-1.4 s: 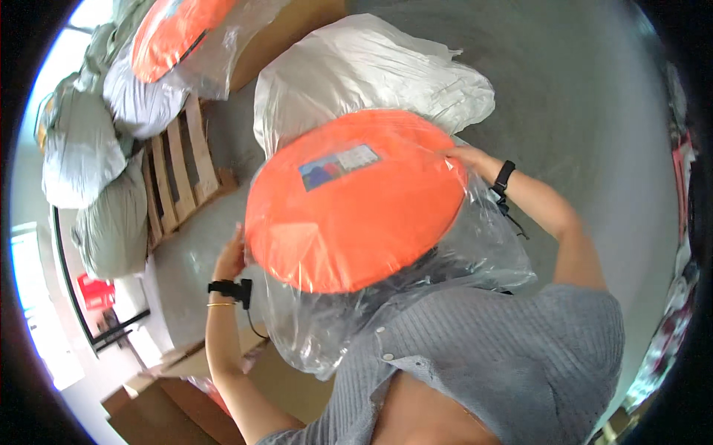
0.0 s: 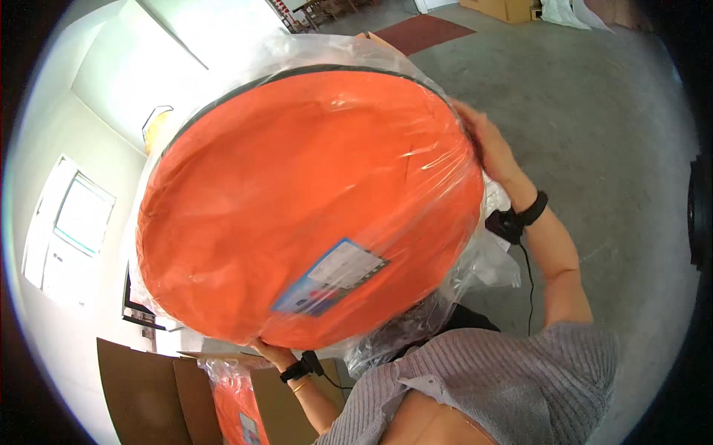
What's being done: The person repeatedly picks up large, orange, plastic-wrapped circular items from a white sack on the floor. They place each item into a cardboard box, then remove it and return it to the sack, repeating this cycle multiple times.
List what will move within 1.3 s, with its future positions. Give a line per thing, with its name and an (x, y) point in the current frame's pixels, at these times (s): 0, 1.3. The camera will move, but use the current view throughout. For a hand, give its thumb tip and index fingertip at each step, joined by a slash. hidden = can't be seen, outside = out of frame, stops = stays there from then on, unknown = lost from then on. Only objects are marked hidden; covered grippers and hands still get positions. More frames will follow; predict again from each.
orange round tent pack in clear plastic: (310, 206) (344, 252)
left hand: (249, 334)/(248, 318) (220, 307)/(210, 305)
right hand: (469, 115)/(444, 110) (319, 11)/(308, 10)

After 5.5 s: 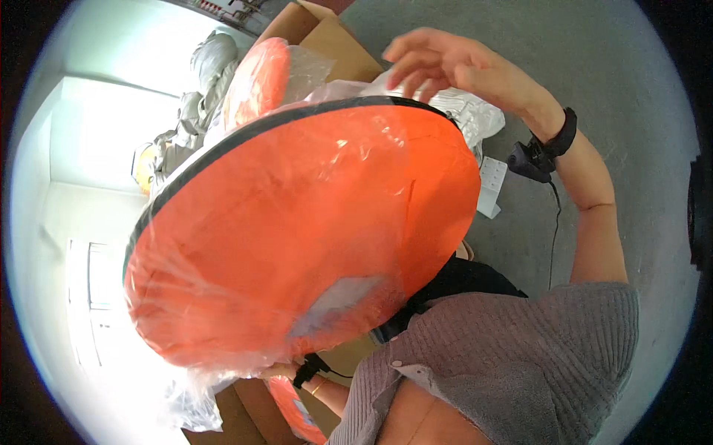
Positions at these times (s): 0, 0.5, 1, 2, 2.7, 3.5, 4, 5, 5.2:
orange round tent pack in clear plastic: hidden (298, 236) (291, 231) (384, 212) (346, 240) (389, 226) (286, 180) (369, 241) (365, 240)
right hand: (434, 82)/(402, 77) (360, 83)/(351, 91) (502, 185)/(507, 186) (465, 148)/(450, 154) (546, 163)/(533, 160) (471, 175)/(471, 182) (408, 97)/(402, 94) (430, 221)/(430, 212) (472, 208)/(467, 215)

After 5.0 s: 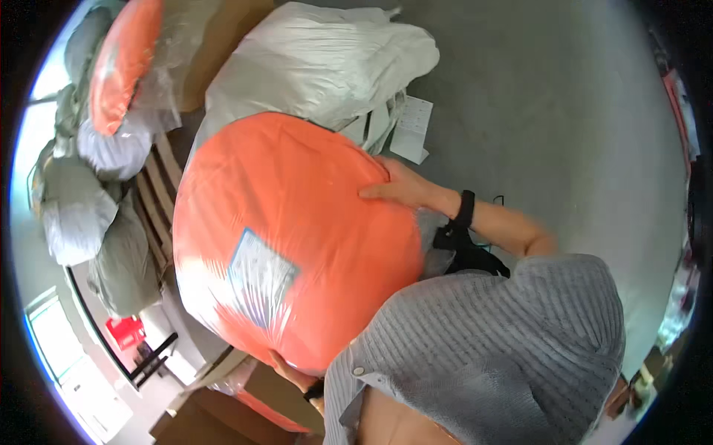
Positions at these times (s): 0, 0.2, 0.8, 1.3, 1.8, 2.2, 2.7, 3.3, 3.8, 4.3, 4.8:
orange round tent pack in clear plastic: (295, 239) (280, 222) (206, 283) (206, 283) (206, 283) (206, 283) (206, 283) (206, 283) (206, 283) (266, 227) (264, 224)
white sheet of warning labels: (411, 129) (411, 129) (423, 67) (187, 278) (192, 296) (204, 306) (231, 307) (232, 282) (265, 95) (475, 135) hidden
left hand: (274, 352)/(277, 339) (274, 335)/(280, 325) (209, 359)/(201, 355) (190, 302)/(135, 314) (192, 308)/(178, 297) (216, 317)/(203, 305) (232, 302)/(229, 302) (230, 287)/(224, 282) (221, 318)/(203, 307) (235, 301)/(205, 276) (257, 337)/(258, 325)
right hand: (365, 188)/(359, 172) (403, 158)/(396, 165) (426, 55)/(418, 49) (192, 275)/(177, 254) (184, 276)/(169, 260) (185, 264)/(178, 265) (191, 247)/(195, 247) (193, 246)/(202, 238) (294, 77)/(290, 69) (490, 121)/(494, 111) (390, 112)/(394, 113)

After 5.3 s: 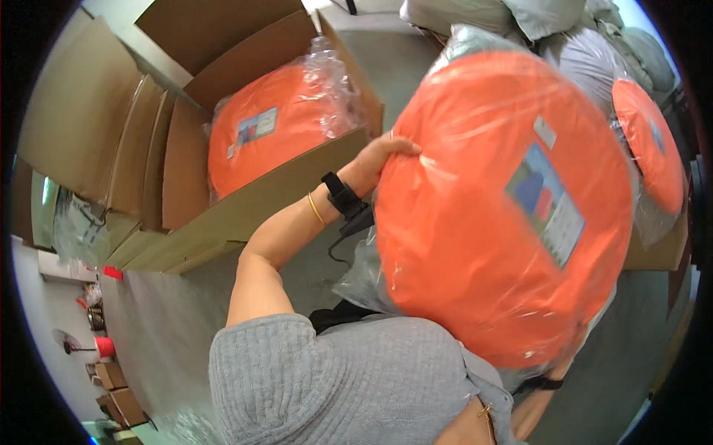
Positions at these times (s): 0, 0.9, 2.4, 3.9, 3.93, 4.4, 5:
orange round tent pack in clear plastic: (504, 209) (278, 119) (269, 99) stops
large white woven sack: (625, 241) (625, 241) (556, 287) (546, 287) (544, 290) (548, 285) (550, 282)
left hand: (416, 142)/(426, 131) (231, 118)/(236, 120) (487, 208)/(499, 204) (484, 205)/(497, 202) (484, 205)/(498, 201) (487, 208)/(501, 203) (489, 213)/(501, 209)
right hand: (578, 322)/(574, 313) (569, 235)/(561, 230) (547, 315)/(549, 315) (503, 323)/(504, 322) (497, 329)/(498, 328) (529, 318)/(527, 319) (547, 323)/(542, 321)

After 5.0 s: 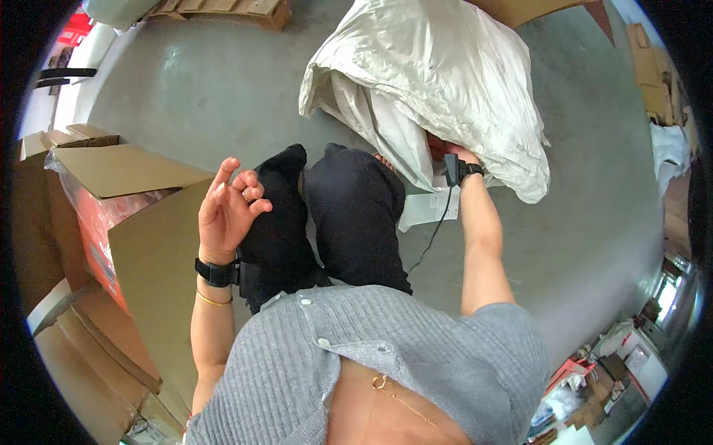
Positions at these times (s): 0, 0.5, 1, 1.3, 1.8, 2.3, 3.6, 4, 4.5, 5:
orange round tent pack in clear plastic: (439, 147) (449, 124) (431, 138) (422, 166) (419, 153) (317, 127) hidden hidden hidden outside
large white woven sack: (429, 91) (418, 94) outside stops
left hand: (223, 187)/(238, 157) (236, 183)/(251, 157) (303, 88)/(326, 107) (326, 62)/(345, 78) (367, 60)/(362, 66) (280, 414)/(231, 392) unknown
right hand: (461, 130)/(456, 129) (510, 97)/(502, 90) (536, 173)/(518, 147) (543, 225)/(511, 193) (486, 206)/(472, 192) (448, 190)/(419, 161) unknown

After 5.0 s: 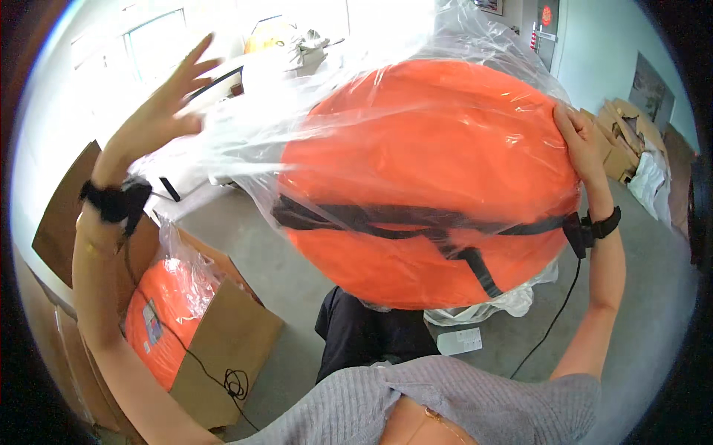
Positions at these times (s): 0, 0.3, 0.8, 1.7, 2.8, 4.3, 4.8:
orange round tent pack in clear plastic: (429, 184) (423, 182) (413, 182) (367, 229) (389, 155) (407, 191) (422, 188)
left hand: (212, 134)/(215, 48) (352, 102)/(328, 101) outside (315, 321)/(328, 327) (215, 159)/(239, 150) (282, 5)/outside (230, 189)/(233, 179)
right hand: (558, 113)/(546, 110) (562, 113)/(549, 107) (543, 127)/(539, 103) (537, 89)/(516, 96) (535, 194)/(517, 179) (542, 183)/(533, 178) (561, 185)/(538, 182)

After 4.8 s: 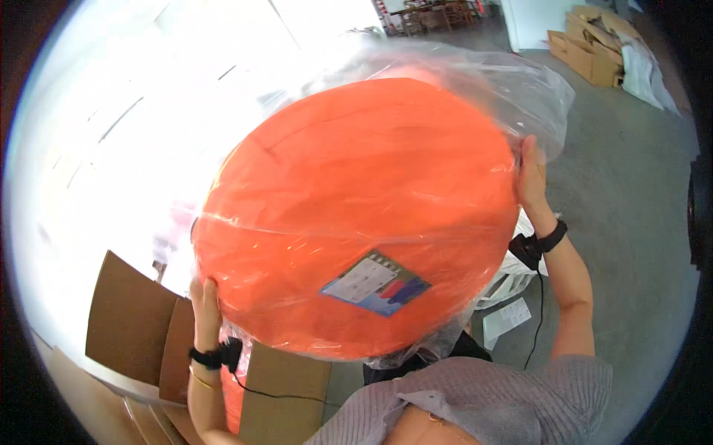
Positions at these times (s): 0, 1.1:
orange round tent pack in clear plastic: (356, 217) (398, 250)
left hand: (205, 277)/(208, 265) (331, 318)/(327, 309)
right hand: (531, 135)/(505, 142) (508, 270)/(505, 261)

